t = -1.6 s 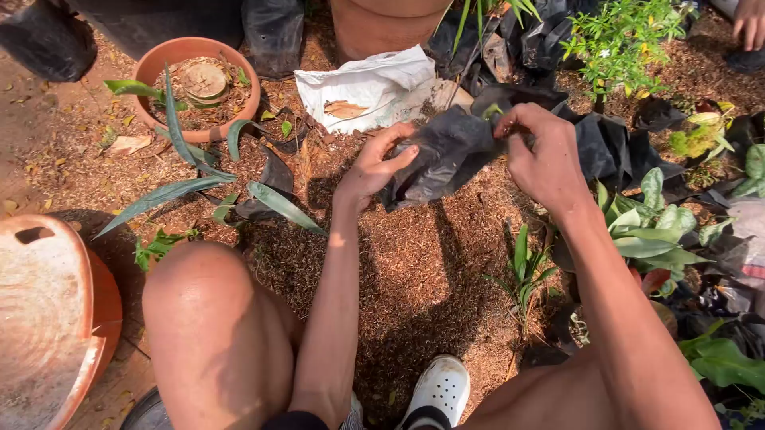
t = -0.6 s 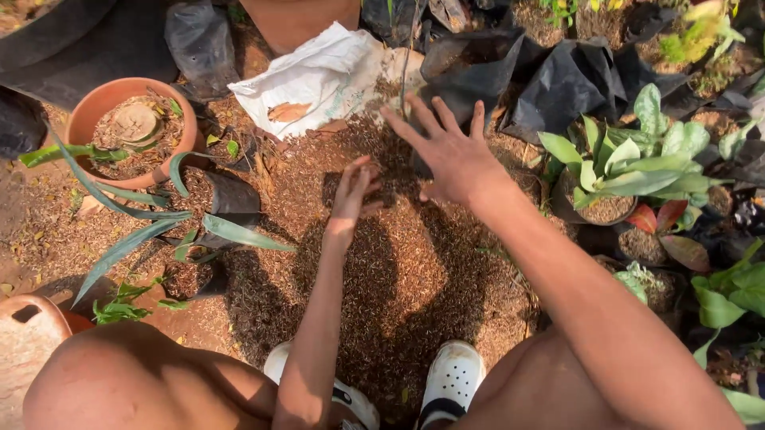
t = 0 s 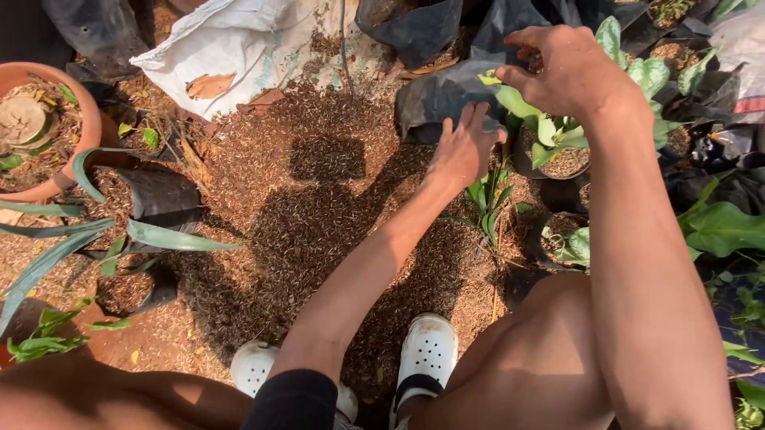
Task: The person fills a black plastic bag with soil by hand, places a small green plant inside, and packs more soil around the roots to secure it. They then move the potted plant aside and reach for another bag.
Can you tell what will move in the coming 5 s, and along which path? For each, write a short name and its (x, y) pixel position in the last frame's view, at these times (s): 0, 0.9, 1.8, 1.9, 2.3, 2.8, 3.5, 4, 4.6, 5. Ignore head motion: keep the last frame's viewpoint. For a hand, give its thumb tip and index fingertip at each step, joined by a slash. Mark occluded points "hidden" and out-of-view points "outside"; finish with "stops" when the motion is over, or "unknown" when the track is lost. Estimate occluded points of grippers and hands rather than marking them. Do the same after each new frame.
black plastic planting bag: (448, 102) (449, 106) (421, 151) (416, 175) (354, 240) (362, 230) (331, 245) (315, 255) (314, 248) (313, 257)
small yellow-green leaf: (489, 79) (459, 99) (481, 53) (467, 63) (420, 95) stops
left hand: (475, 153)/(495, 140) (436, 135)/(421, 134) (377, 156)/(396, 121) (359, 181)/(380, 135) (271, 266)/(296, 208) (291, 283)/(299, 223) (260, 278)/(265, 273) (239, 276)/(252, 253) (257, 283)/(270, 216) (261, 305)/(279, 208)
right hand: (498, 76)/(510, 37) (494, 114)/(480, 105) (479, 76)/(475, 36) (433, 109)/(427, 94) (354, 243)/(350, 238) (325, 251)/(340, 232) (329, 258)/(338, 251) (322, 232)/(331, 234) (356, 272)/(373, 243) (369, 255)/(385, 226)

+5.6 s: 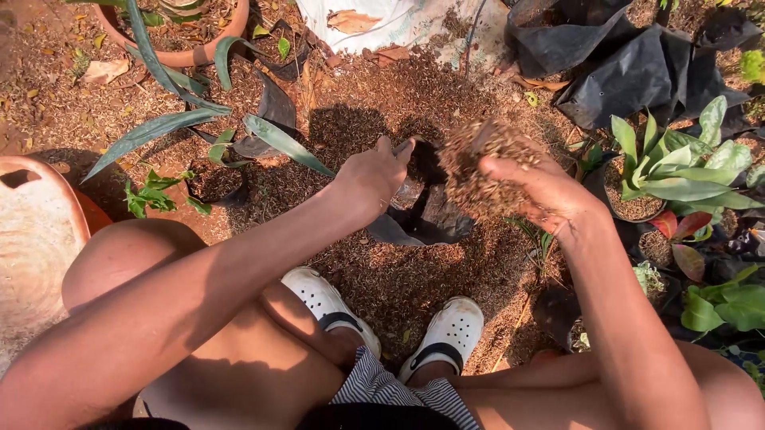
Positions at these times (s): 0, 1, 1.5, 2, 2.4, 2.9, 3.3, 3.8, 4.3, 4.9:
black plastic planting bag: (421, 201) (402, 197) (408, 200) (407, 201) (413, 205) (411, 210) (415, 194) (406, 189) (403, 196) (409, 199)
left hand: (370, 191)/(405, 140) (338, 206)/(381, 141) (342, 207)/(387, 147) (381, 189)/(401, 159) (415, 210)/(407, 166) (407, 185)/(406, 167) (413, 190)/(406, 168) (368, 206)/(381, 198) (365, 213)/(384, 202) (375, 190)/(389, 175)
right hand: (483, 160)/(506, 138) (409, 224)/(366, 199) (401, 209)/(394, 205) (410, 217)/(406, 217) (420, 186)/(422, 190) (424, 195)/(411, 193) (426, 198)/(417, 189) (419, 228)/(412, 233) (387, 236)/(381, 235) (442, 202)/(438, 200)

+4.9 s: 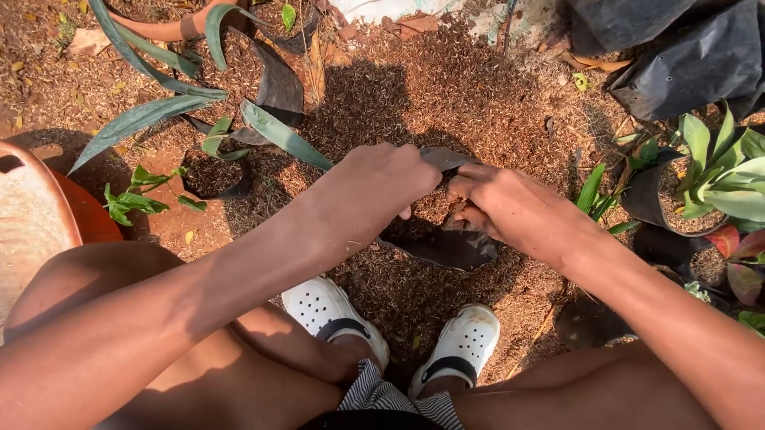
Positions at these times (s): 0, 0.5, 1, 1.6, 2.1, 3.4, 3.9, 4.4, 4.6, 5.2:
black plastic planting bag: (439, 215) (441, 219) (440, 216) (438, 215) (442, 216) (453, 156) (441, 197) (435, 195) (416, 198) (440, 191)
left hand: (399, 203)/(417, 187) (401, 205)/(420, 190) (424, 219)/(415, 189) (408, 193)/(428, 176) (405, 195)/(421, 176) (422, 189)/(434, 176) (398, 208)/(409, 189) (357, 217)/(396, 150) (362, 208)/(400, 131) (366, 210)/(397, 142)
right hand: (478, 221)/(473, 217) (488, 208)/(464, 185) (481, 208)/(477, 202) (494, 201)/(454, 176) (457, 197)/(442, 181) (398, 243)/(450, 208) (436, 244)/(459, 211) (509, 163)/(534, 151) (411, 194)/(434, 161) (422, 207)/(418, 159)

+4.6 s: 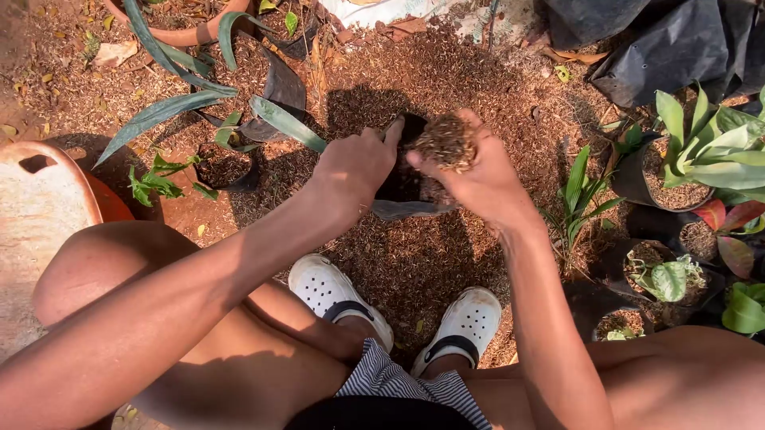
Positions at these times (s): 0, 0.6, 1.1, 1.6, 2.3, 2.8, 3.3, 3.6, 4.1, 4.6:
black plastic planting bag: (412, 173) (435, 167) (429, 165) (434, 164) (429, 173) (422, 194) (415, 190) (427, 186) (427, 173) (446, 141)
left hand: (362, 186)/(395, 111) (366, 188)/(393, 123) (367, 195)/(393, 143) (373, 191)/(393, 131) (396, 194)/(377, 176) (394, 172)/(368, 178) (392, 165)/(391, 138) (384, 173)/(360, 165) (390, 176)/(388, 174) (389, 163)/(388, 188)
right hand: (407, 162)/(427, 135) (419, 181)/(413, 138) (425, 176)/(428, 164) (426, 161)/(423, 145) (445, 185)/(434, 176) (420, 164)/(402, 167) (417, 188)/(413, 200) (583, 68)/(575, 62) (495, 159)/(493, 152) (459, 166)/(479, 154)

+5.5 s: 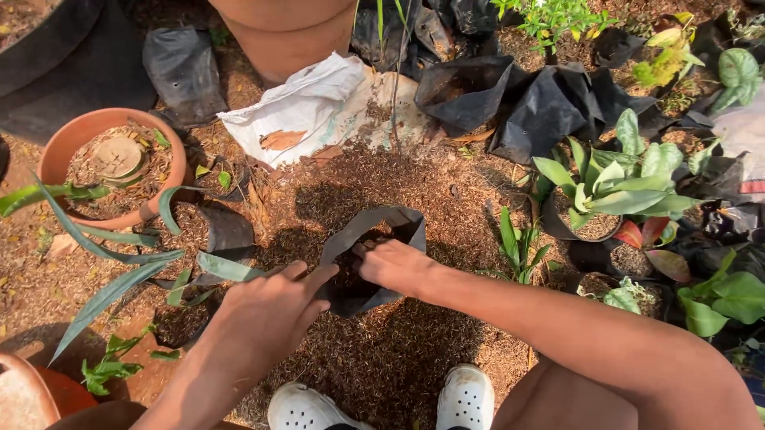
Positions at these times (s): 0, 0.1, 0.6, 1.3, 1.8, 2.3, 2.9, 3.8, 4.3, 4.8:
black plastic planting bag: (371, 259) (369, 261) (371, 267) (351, 256) (349, 255) (357, 255) (361, 265) (327, 273) (327, 281) (328, 281)
left hand: (320, 306)/(324, 270) (325, 308)/(334, 266) (343, 295)/(364, 255) (345, 336)/(338, 323) (336, 338)/(346, 321) (335, 325)/(346, 311) (362, 335)/(360, 308) (289, 259)/(292, 249) (292, 256)/(302, 250) (293, 281)/(314, 236)
right hand: (382, 275)/(377, 276) (383, 272)/(370, 270) (373, 275)/(370, 248) (364, 268)/(360, 268) (376, 291)/(374, 294) (356, 283)/(326, 239) (429, 214)/(434, 213) (346, 319)/(353, 256) (376, 302)/(382, 274) (359, 221)/(383, 215)

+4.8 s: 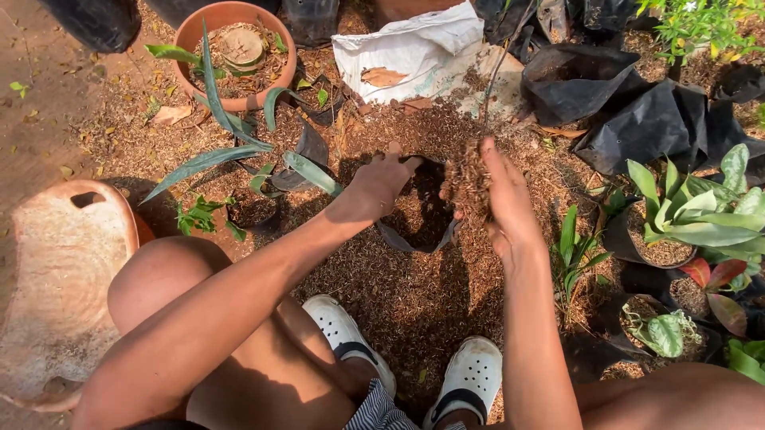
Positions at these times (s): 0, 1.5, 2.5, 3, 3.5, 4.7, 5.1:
black plastic planting bag: (416, 205) (430, 205) (431, 194) (443, 200) (443, 159) stops
small green plant with narrow leaves: (570, 257) (578, 250) (562, 200) stops
left hand: (386, 195)/(415, 160) (421, 226)/(432, 190) (433, 227)/(439, 211) (423, 182)/(415, 178) (432, 138)/(433, 132) (388, 232)/(391, 220) (402, 241)/(402, 233)
right hand: (486, 146)/(495, 155) (544, 283)/(602, 273) (451, 268)/(449, 256) (467, 252)/(499, 218) (400, 209)/(453, 159) (447, 234)/(447, 222) (448, 235)/(445, 237)

